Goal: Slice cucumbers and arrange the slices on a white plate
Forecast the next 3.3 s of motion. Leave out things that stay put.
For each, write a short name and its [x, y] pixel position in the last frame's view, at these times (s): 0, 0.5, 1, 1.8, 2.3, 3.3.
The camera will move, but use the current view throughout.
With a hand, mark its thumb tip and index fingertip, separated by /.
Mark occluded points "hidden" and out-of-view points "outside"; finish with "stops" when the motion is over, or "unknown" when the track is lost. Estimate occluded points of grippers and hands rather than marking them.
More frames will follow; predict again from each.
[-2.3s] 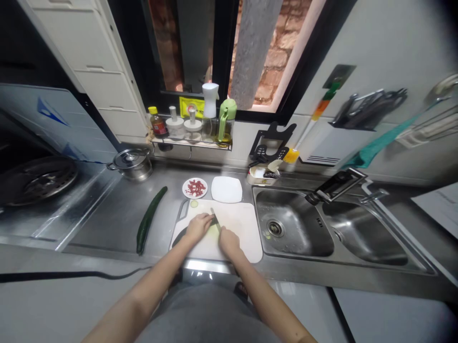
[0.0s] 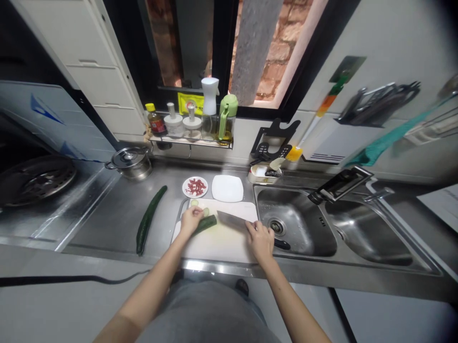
kitchen knife with black handle: [236, 223] [239, 221] [239, 221] [240, 217] [252, 217] [219, 218]
thin cucumber slice: [206, 212] [197, 204] stops
left hand: [203, 211]/[202, 212] [194, 204]/[194, 204] [194, 202]/[195, 201] [198, 204]/[197, 204] [209, 224]/[210, 223] [211, 222]/[215, 218]
right hand: [251, 231]/[246, 223] [252, 232]/[248, 226] [251, 232]/[248, 227] [249, 232]/[246, 228] [249, 225]/[248, 223] [226, 231]/[224, 228]

